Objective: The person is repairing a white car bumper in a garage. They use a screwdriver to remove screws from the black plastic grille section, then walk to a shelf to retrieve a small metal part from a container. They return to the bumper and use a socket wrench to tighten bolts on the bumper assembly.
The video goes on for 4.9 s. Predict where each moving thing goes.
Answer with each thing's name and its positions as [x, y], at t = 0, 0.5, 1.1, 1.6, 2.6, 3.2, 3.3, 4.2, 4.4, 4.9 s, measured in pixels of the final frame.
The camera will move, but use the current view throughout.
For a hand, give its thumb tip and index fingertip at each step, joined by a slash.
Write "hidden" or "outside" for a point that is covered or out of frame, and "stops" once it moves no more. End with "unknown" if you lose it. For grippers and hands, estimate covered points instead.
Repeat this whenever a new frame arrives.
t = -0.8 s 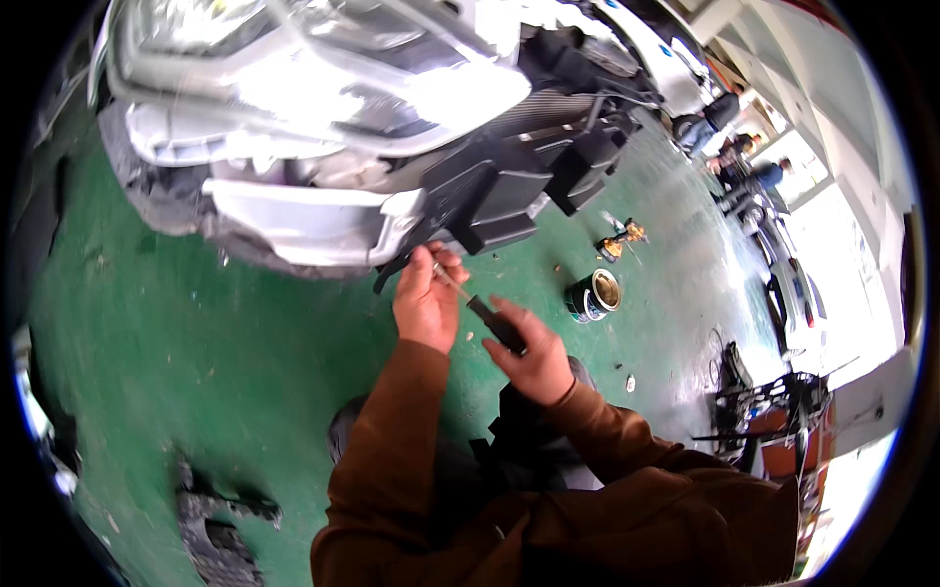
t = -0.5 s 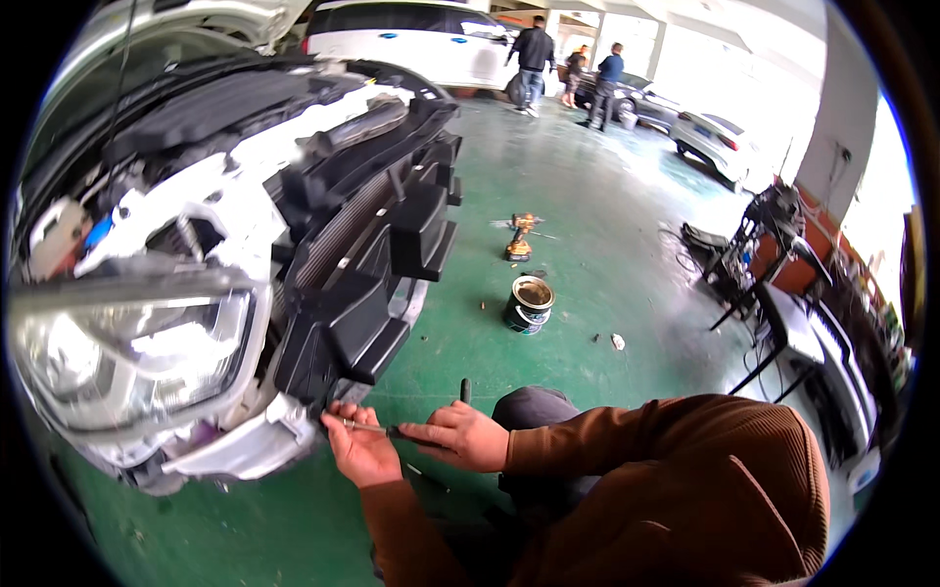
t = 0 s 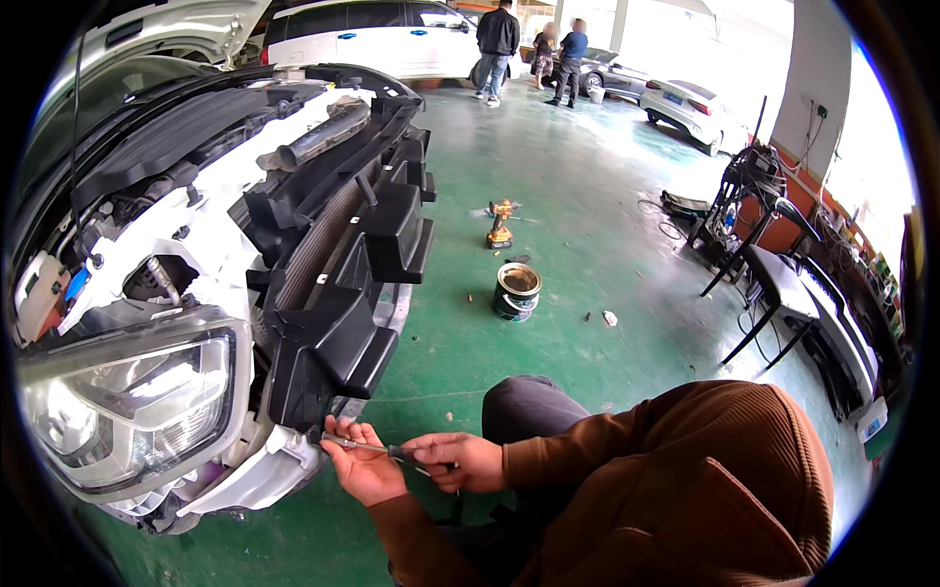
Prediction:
black-handled socket driver with ratchet wrench attached: [404, 455] [405, 450] [400, 447] [406, 447] [406, 444] [400, 446] [406, 437] [410, 435] [407, 446] [414, 443]
left hand: [320, 444]/[330, 419] [316, 443]/[326, 422] [313, 442]/[324, 420] [317, 442]/[327, 419] [317, 439]/[327, 416] [311, 443]/[321, 418] [316, 440]/[326, 415] [382, 419]/[388, 406] [374, 420]/[378, 400] [387, 413]/[398, 395]
right hand: [419, 450]/[402, 452] [420, 462]/[401, 445] [416, 455]/[396, 435] [423, 463]/[397, 435] [438, 436]/[434, 454] [435, 444]/[427, 465] [440, 436]/[434, 457] [446, 413]/[437, 397] [435, 481]/[435, 493] [455, 495]/[447, 494]

